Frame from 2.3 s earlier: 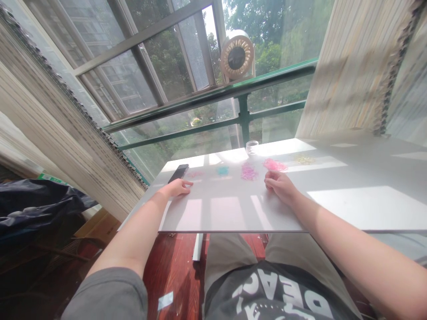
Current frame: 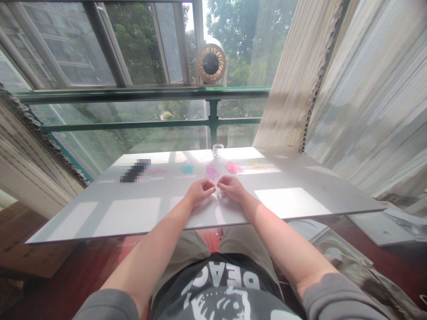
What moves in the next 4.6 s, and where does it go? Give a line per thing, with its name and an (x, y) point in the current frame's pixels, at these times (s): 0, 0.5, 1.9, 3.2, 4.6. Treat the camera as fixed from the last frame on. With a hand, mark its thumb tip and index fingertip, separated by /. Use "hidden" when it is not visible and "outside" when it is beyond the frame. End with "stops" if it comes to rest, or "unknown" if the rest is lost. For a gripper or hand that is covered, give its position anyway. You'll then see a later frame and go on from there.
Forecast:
right hand: (218, 186)/(220, 187) (217, 186)/(219, 187) (218, 187)/(219, 187) (219, 184)/(219, 186) (262, 168)/(262, 167)

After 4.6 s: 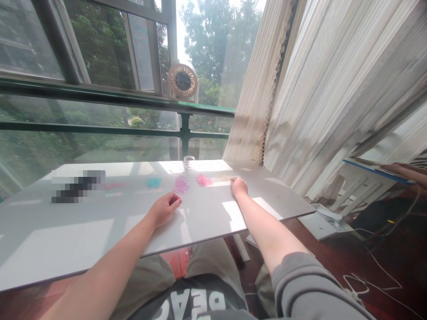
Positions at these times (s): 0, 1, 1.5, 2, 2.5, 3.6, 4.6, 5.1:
small pink bead: hidden hidden hidden hidden hidden hidden (122, 193) (179, 195)
left hand: (181, 201)/(179, 205) (175, 202)/(174, 204) (104, 207)/(98, 200) (109, 207)/(105, 203) (121, 198)/(117, 196) (119, 199)/(116, 191) (121, 195)/(127, 191) (181, 195)/(178, 194)
right hand: (231, 181)/(230, 180) (231, 188)/(232, 193) (228, 195)/(232, 200) (228, 195)/(232, 200) (228, 195)/(231, 200) (227, 195)/(231, 200) (220, 195)/(225, 199) (180, 196)/(183, 197)

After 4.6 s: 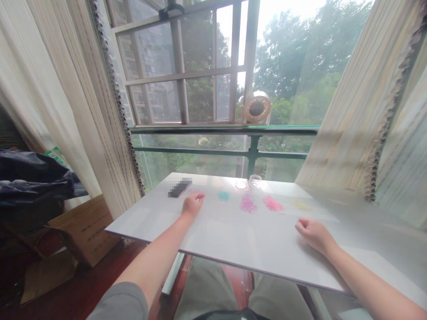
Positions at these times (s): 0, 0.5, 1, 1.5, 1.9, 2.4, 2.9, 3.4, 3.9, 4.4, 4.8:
small pink bead: (203, 197) (248, 211) (249, 217) stops
left hand: (202, 199)/(205, 196) (250, 212)/(246, 210) (251, 220)/(246, 218) (250, 219)/(247, 215) (250, 219)/(248, 214) (249, 218)/(248, 217) (248, 217)/(248, 218) stops
right hand: (296, 225)/(305, 232) (250, 212)/(252, 214) (251, 218)/(252, 221) (253, 215)/(254, 219) (254, 213)/(255, 216) (253, 214)/(254, 217) (251, 217)/(251, 216) (252, 218)/(253, 220) stops

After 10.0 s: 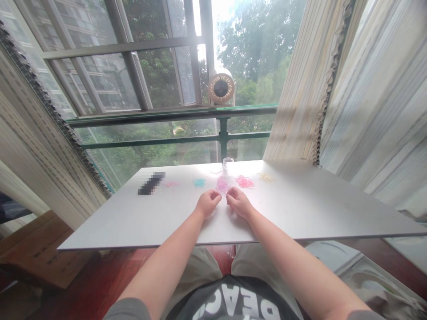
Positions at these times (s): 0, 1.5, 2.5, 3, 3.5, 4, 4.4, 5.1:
small pink bead: hidden hidden hidden hidden (174, 192) (221, 198) stops
left hand: (221, 198)/(220, 199) (187, 189)/(190, 189) unknown

